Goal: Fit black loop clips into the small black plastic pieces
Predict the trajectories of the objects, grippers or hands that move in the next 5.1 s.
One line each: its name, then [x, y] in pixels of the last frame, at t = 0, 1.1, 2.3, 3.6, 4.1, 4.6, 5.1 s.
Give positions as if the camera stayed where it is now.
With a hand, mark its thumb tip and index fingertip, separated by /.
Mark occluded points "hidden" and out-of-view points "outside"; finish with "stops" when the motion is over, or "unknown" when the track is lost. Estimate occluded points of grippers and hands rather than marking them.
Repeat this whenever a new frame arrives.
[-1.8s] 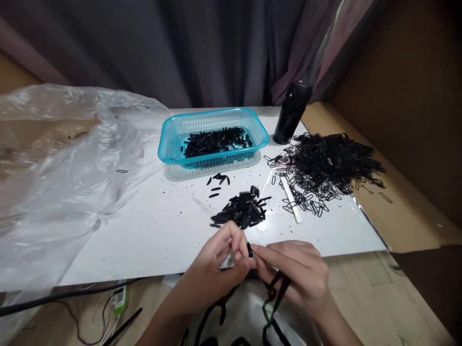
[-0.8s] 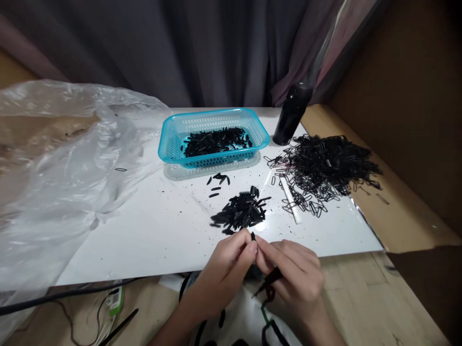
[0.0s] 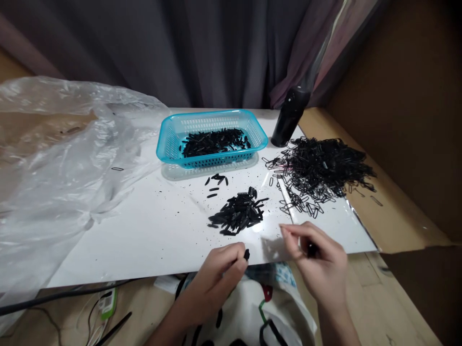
black tweezers: [310, 250] [274, 294] [329, 200] [278, 249] [267, 240] stops
small black plastic piece: hidden hidden hidden [231, 235] [227, 225] [234, 230] [236, 234]
left hand: [244, 256]/[231, 279] [255, 252]/[245, 276] [239, 233]/[237, 251] [222, 233]/[225, 236] [225, 223]/[226, 222] [234, 233]/[229, 226] [228, 237]/[229, 246]
right hand: [286, 235]/[282, 233] [262, 262]/[248, 253] [311, 191]/[305, 190] [264, 245]/[257, 238] [255, 238]/[245, 226] [254, 241]/[243, 230] [250, 240]/[243, 237]

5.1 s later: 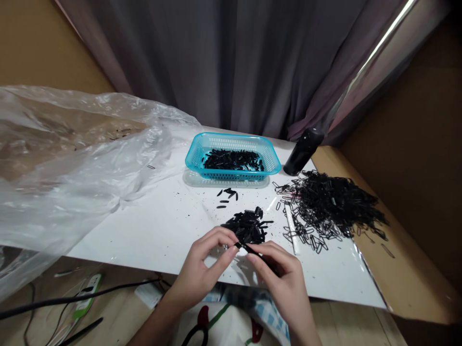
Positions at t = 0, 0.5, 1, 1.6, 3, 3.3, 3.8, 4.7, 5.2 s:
black tweezers: [266, 260] [267, 270] [268, 273] [277, 274] [258, 250] [259, 250] [255, 246] [255, 250] [255, 253]
small black plastic piece: hidden hidden hidden hidden [231, 231] [231, 232] [227, 231] [227, 234] [239, 243]
left hand: [232, 247]/[231, 255] [228, 248]/[229, 257] [228, 245]/[227, 254] [217, 210]/[220, 197] [228, 229]/[225, 228] [225, 233]/[222, 231] [223, 235]/[221, 227] [223, 235]/[221, 230] [234, 245]/[239, 242]
right hand: [251, 254]/[245, 250] [255, 265]/[246, 253] [257, 269]/[250, 255] [268, 271]/[261, 261] [244, 242]/[236, 235] [245, 239]/[238, 234] [243, 242]/[236, 231] [244, 242]/[239, 232] [247, 250]/[241, 239]

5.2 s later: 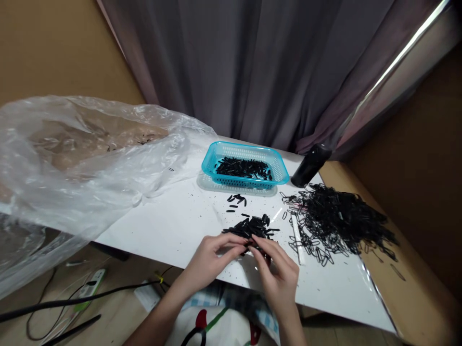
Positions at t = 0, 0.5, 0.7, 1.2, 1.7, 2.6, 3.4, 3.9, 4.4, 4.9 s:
black tweezers: [263, 255] [263, 259] [273, 253] [276, 254] [268, 258] [267, 257] [274, 261] [268, 262] stops
small black plastic piece: [248, 245] [243, 248] [233, 245] [240, 239] [244, 241] [244, 240] [243, 242] [243, 243] [243, 242] [245, 246]
left hand: [243, 246]/[247, 244] [237, 253]/[235, 262] [227, 246]/[224, 258] [236, 242]/[240, 248] [238, 243]/[243, 248] [238, 243]/[244, 248] [237, 246]/[242, 250] [236, 247]/[242, 252] [236, 246]/[242, 251] [238, 249]/[242, 255]
right hand: [255, 252]/[251, 240] [256, 252]/[251, 241] [262, 247]/[263, 233] [268, 249]/[265, 237] [261, 254]/[254, 240] [265, 254]/[253, 241] [268, 255]/[262, 241] [261, 256]/[254, 244] [260, 257]/[254, 243] [268, 257]/[258, 242]

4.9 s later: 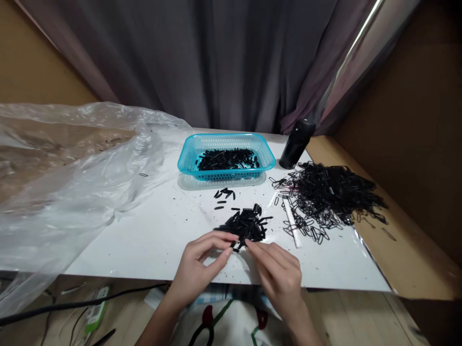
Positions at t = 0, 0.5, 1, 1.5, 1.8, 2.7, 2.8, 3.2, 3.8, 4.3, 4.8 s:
black tweezers: [258, 258] [270, 262] [287, 267] [285, 270] [284, 267] [274, 254] [273, 255] [277, 246] [285, 247] [291, 251] [303, 257]
small black plastic piece: [235, 244] [233, 243] [220, 207] hidden hidden hidden hidden hidden hidden hidden hidden
small black plastic piece: hidden hidden hidden hidden [235, 217] [245, 236] [246, 238] [237, 233] hidden hidden hidden
left hand: [229, 249]/[233, 255] [227, 248]/[230, 254] [216, 213]/[216, 207] [233, 221]/[239, 214] [229, 223]/[239, 219] [238, 239]/[237, 237] [239, 241]/[239, 239] [231, 236]/[235, 235] [213, 211]/[222, 209] [250, 221]/[255, 219] [250, 217]/[251, 225]
right hand: [261, 251]/[247, 239] [262, 255]/[253, 243] [274, 260]/[267, 249] [273, 261]/[265, 250] [272, 260]/[264, 249] [257, 246]/[251, 239] [257, 245]/[250, 240] [265, 242]/[259, 237] [278, 248]/[273, 239] [286, 252]/[280, 244] [303, 263]/[296, 254]

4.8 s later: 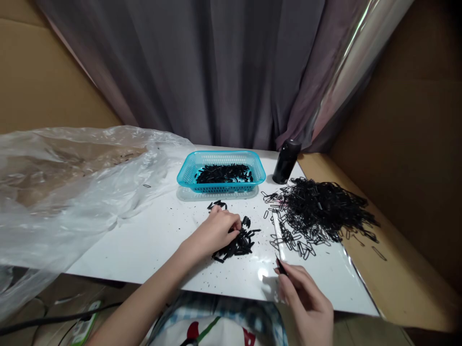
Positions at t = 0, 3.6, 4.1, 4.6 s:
black tweezers: [282, 270] hidden [242, 252] [241, 258]
left hand: [237, 229]/[238, 236] [211, 241]/[218, 237] [211, 237]/[215, 251] [211, 239]/[218, 253]

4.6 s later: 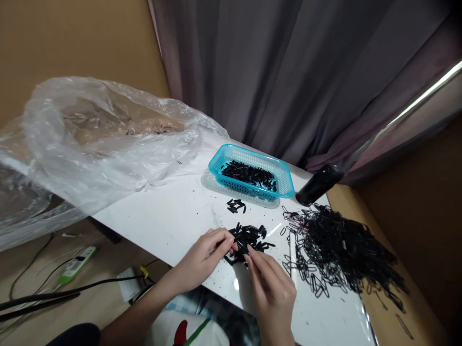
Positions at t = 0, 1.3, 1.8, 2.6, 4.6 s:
black tweezers: [258, 269] [257, 271] [257, 271] [261, 276] [282, 269]
small black plastic piece: [237, 242] [237, 244] [238, 248] [241, 253] [235, 247]
left hand: [233, 237]/[234, 253] [233, 240]/[230, 257] [234, 244]/[232, 257] [234, 247]/[237, 254] [232, 250]/[238, 255]
right hand: [250, 263]/[245, 249] [249, 265]/[244, 251] [251, 265]/[244, 253] [251, 266]/[244, 260] [271, 293]/[266, 267]

